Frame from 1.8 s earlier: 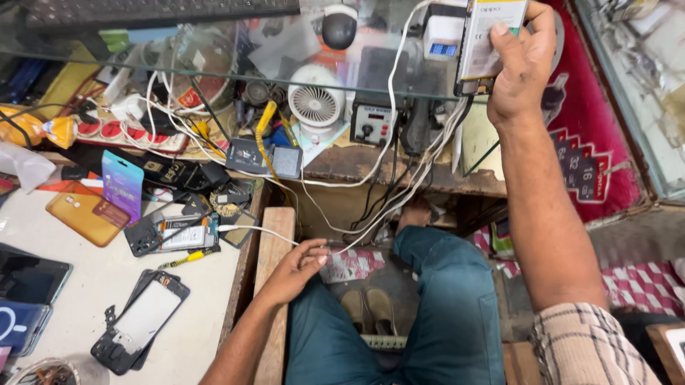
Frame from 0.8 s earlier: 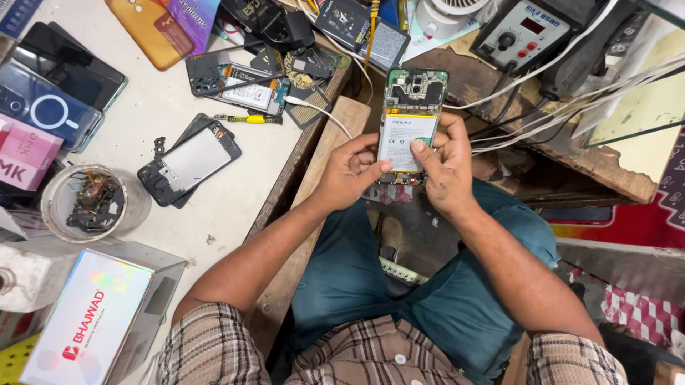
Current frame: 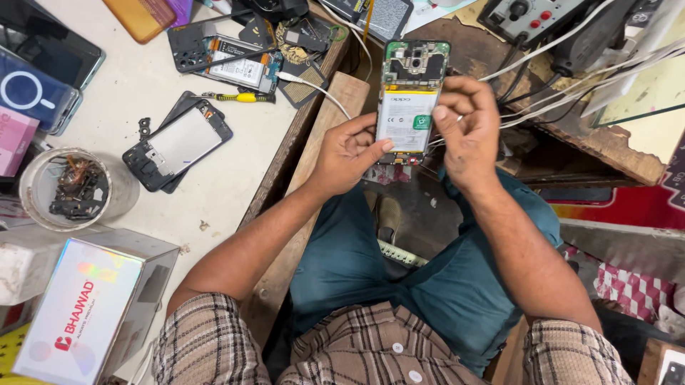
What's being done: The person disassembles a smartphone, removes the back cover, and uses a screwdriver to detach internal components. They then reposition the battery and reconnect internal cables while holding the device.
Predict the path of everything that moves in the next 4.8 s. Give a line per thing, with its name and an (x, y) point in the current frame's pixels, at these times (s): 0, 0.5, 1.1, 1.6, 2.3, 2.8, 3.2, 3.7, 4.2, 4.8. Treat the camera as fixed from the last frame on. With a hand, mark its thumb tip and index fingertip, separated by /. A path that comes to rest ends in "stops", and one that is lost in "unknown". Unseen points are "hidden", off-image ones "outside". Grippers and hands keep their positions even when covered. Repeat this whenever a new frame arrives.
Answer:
opened Oppo smartphone with exposed battery and green board: (411, 103) (410, 113) (392, 129) (395, 133) (331, 154) (228, 206) (229, 221) (230, 203) (208, 190) (212, 194)
yellow and black screwdriver: (243, 97) (243, 97) (243, 97) (243, 97) (243, 97) (243, 97) (243, 97) (243, 97) (238, 100) (366, 3)
left hand: (388, 146)/(391, 113) (393, 156)/(392, 118) (388, 167)/(388, 110) (385, 171)/(392, 113) (340, 178)/(339, 134) (252, 212)/(249, 172) (249, 225)/(257, 186) (247, 209)/(249, 175) (231, 184)/(199, 152) (241, 191)/(201, 153)
right hand: (437, 111)/(449, 85) (437, 102)/(441, 95) (418, 117)/(419, 111) (422, 121)/(423, 115) (361, 137)/(362, 133) (265, 138)/(257, 133) (211, 155)/(198, 147) (227, 101)/(214, 96) (251, 107)/(251, 94) outside

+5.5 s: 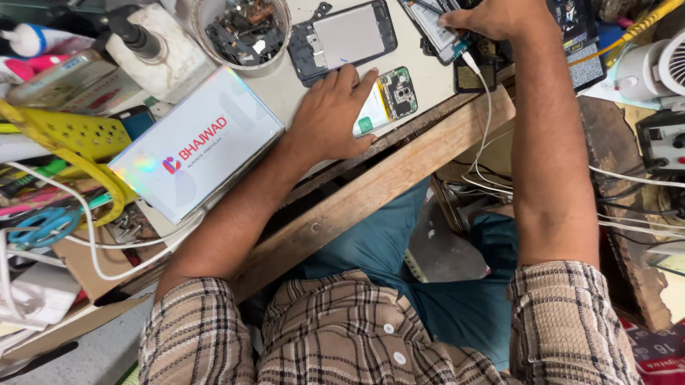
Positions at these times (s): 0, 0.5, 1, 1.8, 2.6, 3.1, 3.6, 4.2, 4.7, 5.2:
yellow and black screwdriver: hidden hidden hidden (454, 110) (454, 122) (451, 120) (434, 121) (436, 116) (434, 118) (423, 116)
dark dismantled phone with white charging cable: (437, 24) (439, 28) (446, 40) (462, 51) hidden hidden hidden hidden hidden hidden
left hand: (365, 140)/(369, 71) (372, 136)/(366, 77) (371, 138)/(369, 77) (371, 143)/(369, 83) (370, 145)/(370, 87) (370, 145)/(370, 85) (370, 144)/(370, 85) (370, 142)/(370, 82) (382, 137)/(371, 77) (385, 141)/(393, 96)
right hand: (443, 26)/(472, 3) (430, 48)/(462, 29) (450, 44)/(479, 29) (445, 103)/(498, 94) (446, 120)/(490, 118) (443, 119)/(484, 115) (425, 121)/(456, 116) (426, 116)/(460, 109) (420, 125)/(460, 115) (420, 122)/(447, 111)

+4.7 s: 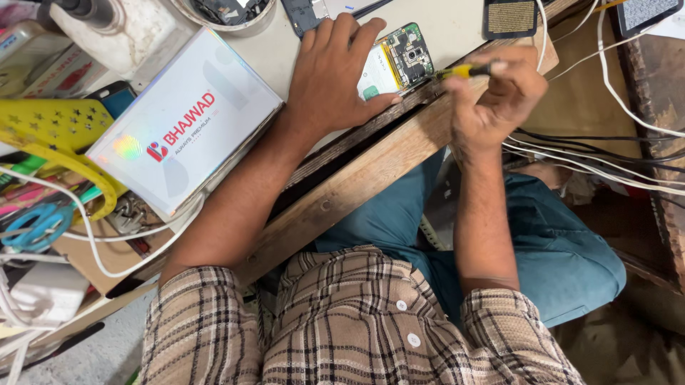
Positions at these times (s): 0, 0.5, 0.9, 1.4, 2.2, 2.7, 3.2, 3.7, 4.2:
yellow and black screwdriver: (461, 71) (448, 69) (459, 74) (458, 77) (457, 71) (455, 65) (474, 59) (510, 78) (503, 70)
left hand: (395, 98)/(380, 20) (399, 103)/(411, 45) (399, 84)/(404, 59) (396, 79)/(404, 42) (386, 49)/(393, 33) (391, 54)/(397, 40) (417, 78)/(411, 68) unknown
right hand: (445, 83)/(500, 68) (445, 78)/(482, 63) (454, 74)/(498, 66) (447, 91)/(501, 74) (450, 81)/(494, 66) (447, 80)/(493, 62) (463, 68)/(527, 57) (501, 78)/(577, 75) (491, 73)/(564, 66)

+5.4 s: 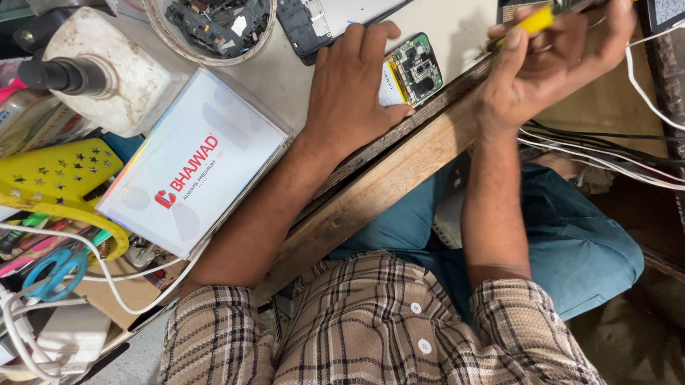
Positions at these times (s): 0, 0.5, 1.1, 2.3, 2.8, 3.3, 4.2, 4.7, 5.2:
opened Oppo smartphone with exposed battery and green board: (387, 86) (397, 89) (428, 71) (443, 121) (439, 120) (439, 124) (447, 126) stops
yellow and black screwdriver: (532, 22) (478, 5) (512, 39) stops
left hand: (406, 108)/(396, 29) (408, 99)/(404, 44) (441, 69)/(432, 30) (438, 137)/(466, 116) (437, 134)/(451, 122) (437, 138)/(451, 131) (442, 137)/(455, 132) (439, 139)/(452, 129) (436, 140)/(456, 123)
right hand: (512, 27)/(600, 9) (463, 10)/outside (452, 85)/(471, 42) (467, 101)/(482, 103) (454, 109)/(468, 102) (453, 111)/(465, 106) (463, 118)/(477, 111) (461, 115)/(471, 107) (459, 113)/(468, 114)

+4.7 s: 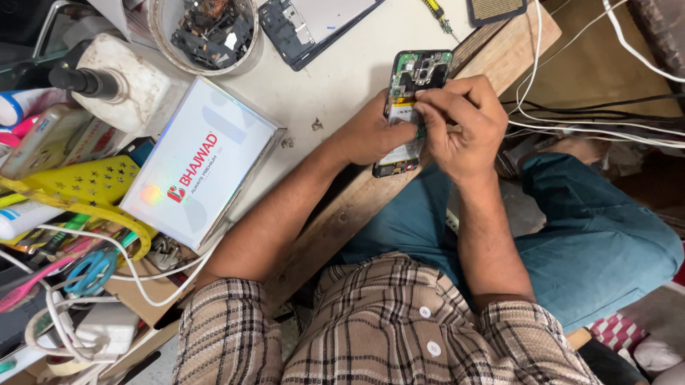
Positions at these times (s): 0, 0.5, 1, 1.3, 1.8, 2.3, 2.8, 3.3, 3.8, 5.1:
left hand: (413, 129)/(424, 118) (410, 130)/(427, 112) (412, 126)/(422, 118) (413, 127)/(421, 119) (410, 131)/(421, 120) (411, 129)/(421, 122) (412, 127)/(422, 107) (409, 127)/(425, 97) (411, 138)/(423, 111) (409, 128)/(429, 104)

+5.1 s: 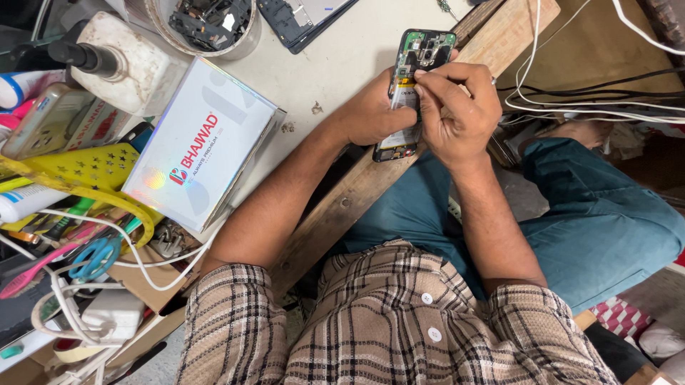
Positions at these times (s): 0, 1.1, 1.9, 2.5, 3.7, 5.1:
opened Oppo smartphone with exposed battery and green board: (413, 95) (415, 103) (419, 117) (418, 120) (412, 125) (421, 140)
left hand: (414, 113)/(435, 88) (411, 125)/(443, 103) (415, 135)/(446, 112) (417, 139)/(445, 118) (407, 142)/(443, 125) (418, 154)/(470, 128)
right hand: (417, 84)/(422, 75) (466, 65)/(476, 59) (473, 78)/(470, 71) (474, 82)/(476, 76) (483, 68)/(488, 66) unknown

